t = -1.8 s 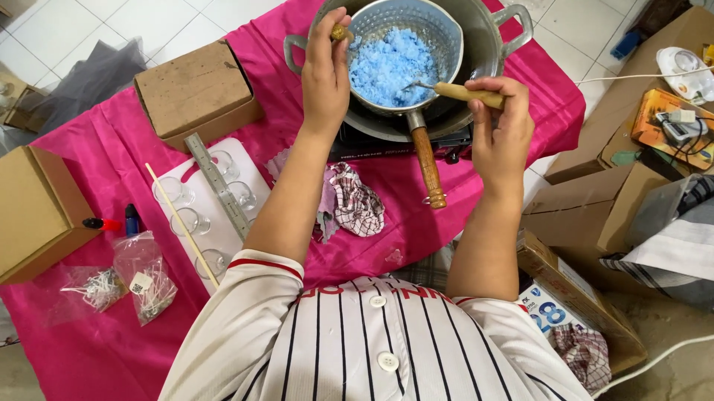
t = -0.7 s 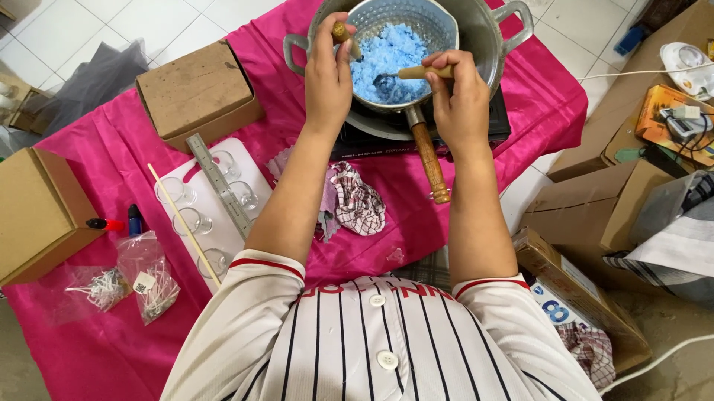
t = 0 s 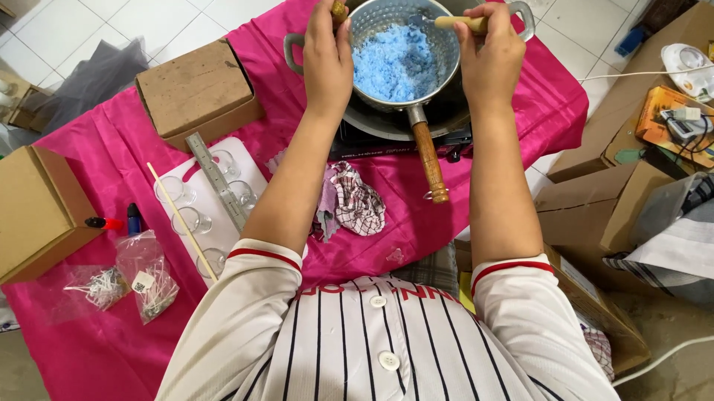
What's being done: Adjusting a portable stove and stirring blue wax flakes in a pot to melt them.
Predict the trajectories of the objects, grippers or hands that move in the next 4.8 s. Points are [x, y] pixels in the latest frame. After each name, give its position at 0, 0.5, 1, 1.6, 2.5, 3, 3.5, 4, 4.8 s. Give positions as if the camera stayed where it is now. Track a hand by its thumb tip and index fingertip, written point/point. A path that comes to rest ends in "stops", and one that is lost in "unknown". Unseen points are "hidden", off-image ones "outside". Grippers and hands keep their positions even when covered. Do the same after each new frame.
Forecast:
small spatula with dark wooden handle: [343, 19] [345, 20] [348, 31] [354, 40] [354, 52] [345, 39] [354, 28] stops
small spatula with light wooden handle: [450, 22] [440, 38] [426, 45] [431, 58] [412, 73] [419, 67] [423, 89] [416, 77] [470, 50]
left hand: [343, 23]/outside [347, 23]/outside [345, 26]/[340, 2] [351, 39]/[349, 14] [352, 51]/[352, 30] [344, 40]/[338, 12] [353, 24]/outside [354, 26]/[352, 15] [354, 31]/[340, 2]
right hand: [458, 21]/[473, 18] [445, 25]/[460, 27] [433, 35]/[446, 35] [455, 54]/[460, 49] [433, 76]/[434, 76] [441, 72]/[441, 67] [440, 84]/[440, 76] [436, 72]/[441, 71] [472, 49]/[485, 51]

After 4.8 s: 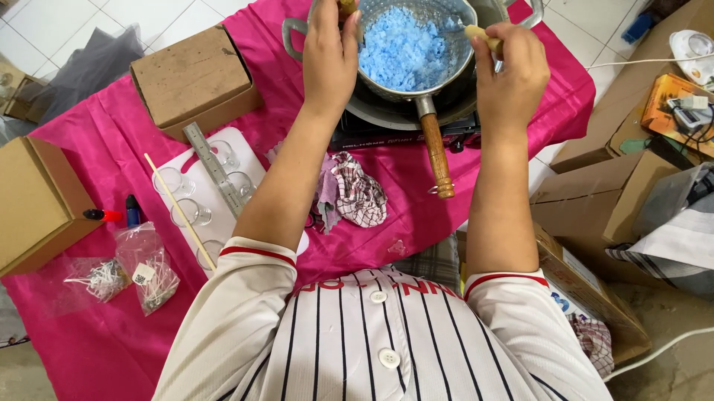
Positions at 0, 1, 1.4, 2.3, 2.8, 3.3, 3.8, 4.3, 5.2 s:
small spatula with dark wooden handle: [350, 12] [352, 18] [360, 28] [351, 2] [355, 3] [362, 15] [359, 16] [360, 14] [361, 10]
small spatula with light wooden handle: [475, 35] [458, 55] [439, 62] [460, 42] [453, 41] [441, 45] [441, 47] [453, 33] [444, 16]
metal saucepan of blue wax flakes with wooden handle: [415, 40] [411, 41] [411, 42] [412, 35] [407, 36] [402, 44] stops
left hand: [354, 15]/outside [354, 20]/outside [359, 22]/outside outside outside [360, 2]/outside [351, 3]/outside outside outside
right hand: [477, 34]/[491, 36] [464, 46]/[468, 50] [443, 53]/[449, 53] [454, 43]/[466, 39] [458, 34]/[466, 32] [446, 38]/[453, 35] [452, 45]/[455, 38] [468, 42]/[477, 30] [466, 6]/[473, 4]

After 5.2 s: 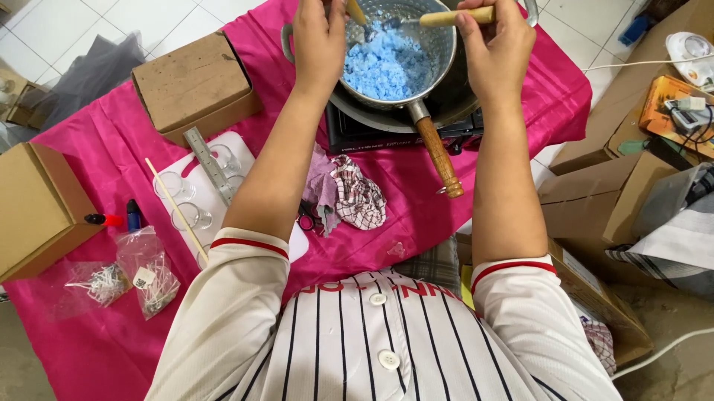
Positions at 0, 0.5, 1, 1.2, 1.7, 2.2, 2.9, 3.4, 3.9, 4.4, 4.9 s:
small spatula with dark wooden handle: [357, 14] [348, 30] [324, 20] [336, 18] [341, 18] [352, 37] [345, 19] [358, 13] [361, 20] [359, 27] [341, 5]
small spatula with light wooden handle: [440, 19] [423, 21] [456, 33] [452, 41] [453, 57] [444, 64] [453, 62] [440, 81] [428, 78] [423, 61] [427, 76]
left hand: outside [338, 19]/[338, 1] [328, 29]/outside [340, 24]/outside [347, 21]/outside [350, 26]/[342, 1] [336, 14]/outside [353, 8]/outside [355, 8]/outside [354, 12]/outside [343, 1]/outside
right hand: [460, 10]/[468, 7] [436, 23]/[438, 13] [452, 26]/[463, 26] [446, 32]/[458, 36] [469, 35]/[477, 46] [460, 43]/[465, 51] [478, 60]/[485, 54] [458, 78]/[460, 67] [444, 69]/[451, 66] [445, 56]/[450, 53] [445, 60]/[450, 56]

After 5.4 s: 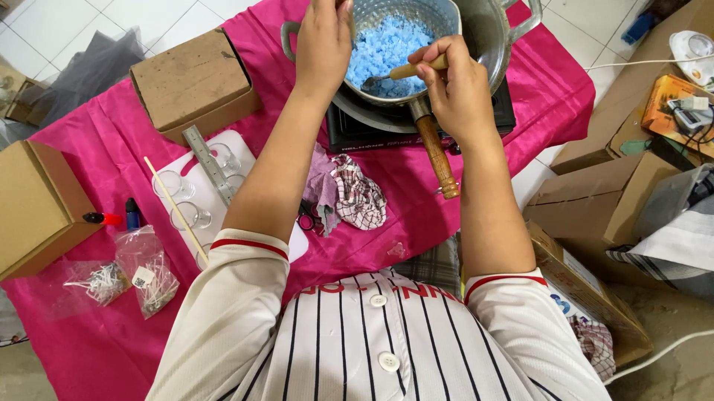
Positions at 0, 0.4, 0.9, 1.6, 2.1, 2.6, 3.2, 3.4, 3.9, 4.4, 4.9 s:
small spatula with dark wooden handle: [344, 7] [350, 23] [351, 6] [362, 8] [365, 16] [366, 28] [359, 8] [362, 7] [368, 23] [357, 23] [340, 15]
small spatula with light wooden handle: [406, 71] [414, 54] [472, 35] [470, 58] [454, 61] [443, 64] [462, 73] [460, 79] [433, 69] [451, 46] [453, 50]
metal saucepan of blue wax flakes with wooden handle: [402, 45] [409, 43] [423, 40] [420, 42] [414, 43] [407, 45] [410, 45] [410, 44] [407, 42] [399, 41] [399, 41]
left hand: [345, 4]/outside [343, 5]/outside [360, 10]/outside [367, 12]/outside [368, 16]/outside [367, 19]/outside [351, 6]/outside [361, 0]/outside [361, 8]/outside [351, 14]/outside [348, 19]/outside
right hand: [424, 62]/[428, 59] [434, 51]/[440, 50] [479, 37]/[492, 32] [461, 51]/[475, 56] [461, 50]/[466, 56] [450, 54]/[455, 54] [488, 72]/[493, 69] [480, 73]/[483, 63] [453, 62]/[456, 60] [472, 47]/[480, 48] [448, 50]/[462, 48]

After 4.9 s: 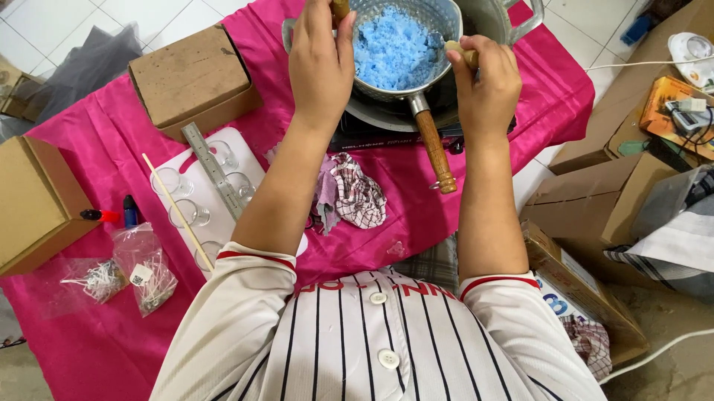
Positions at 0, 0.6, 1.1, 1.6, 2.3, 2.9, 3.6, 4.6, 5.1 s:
small spatula with dark wooden handle: [343, 13] [350, 21] [357, 37] [350, 22] [360, 2] [363, 18] [354, 29] [386, 54] [380, 47]
small spatula with light wooden handle: [455, 50] [450, 59] [434, 67] [447, 52] [459, 43] [443, 47] [440, 59] [444, 66] [446, 62]
left hand: [350, 17]/outside [354, 26]/[345, 4] [357, 30]/[351, 14] [346, 19]/outside outside [359, 2]/outside [347, 24]/[344, 3] [377, 60]/[377, 42] [376, 54]/[380, 38]
right hand: [450, 50]/[464, 48] [458, 50]/[463, 54] [443, 59]/[447, 59] [458, 54]/[467, 50] [464, 32]/[471, 37] [450, 35]/[457, 40] [450, 62]/[457, 52] [457, 58]/[463, 57] [466, 58]/[471, 57]

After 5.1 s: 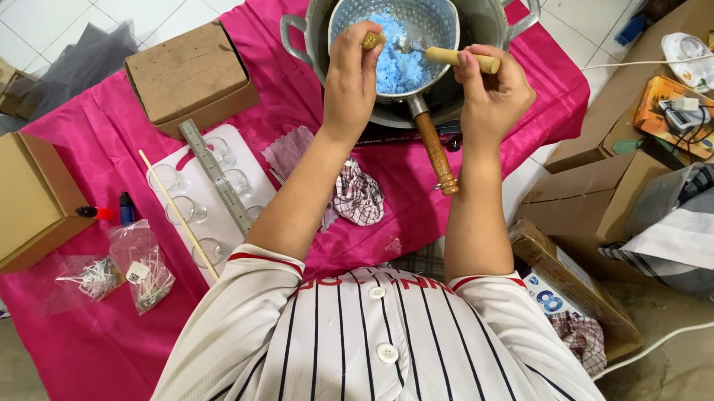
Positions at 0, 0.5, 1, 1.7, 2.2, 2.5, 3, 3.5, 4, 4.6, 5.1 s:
small spatula with dark wooden handle: [378, 40] [368, 36] [358, 36] [341, 9] [365, 7] [367, 11] [371, 19] outside outside [349, 18] [349, 16]
small spatula with light wooden handle: [444, 56] [438, 56] [436, 53] [454, 50] [450, 67] [448, 63] [432, 53] [462, 22] [453, 41] [432, 53] [446, 52]
metal saucepan of blue wax flakes with wooden handle: [394, 42] [396, 43] [398, 43] [400, 42] [398, 42] [396, 39] [394, 32] [393, 26] [396, 24] [408, 32] [413, 34]
left hand: [374, 48]/[378, 31] [357, 39]/[358, 22] [343, 38]/[341, 21] [340, 12]/outside outside unknown
right hand: [464, 51]/[468, 51] [458, 53]/[462, 51] [456, 55]/[462, 51] [477, 50]/[487, 35] [468, 52]/[475, 45] [470, 49]/[478, 42] [454, 43]/[460, 37] [466, 27]/[486, 24] [441, 34]/[458, 37] [434, 46]/[444, 47] [459, 54]/[467, 52]

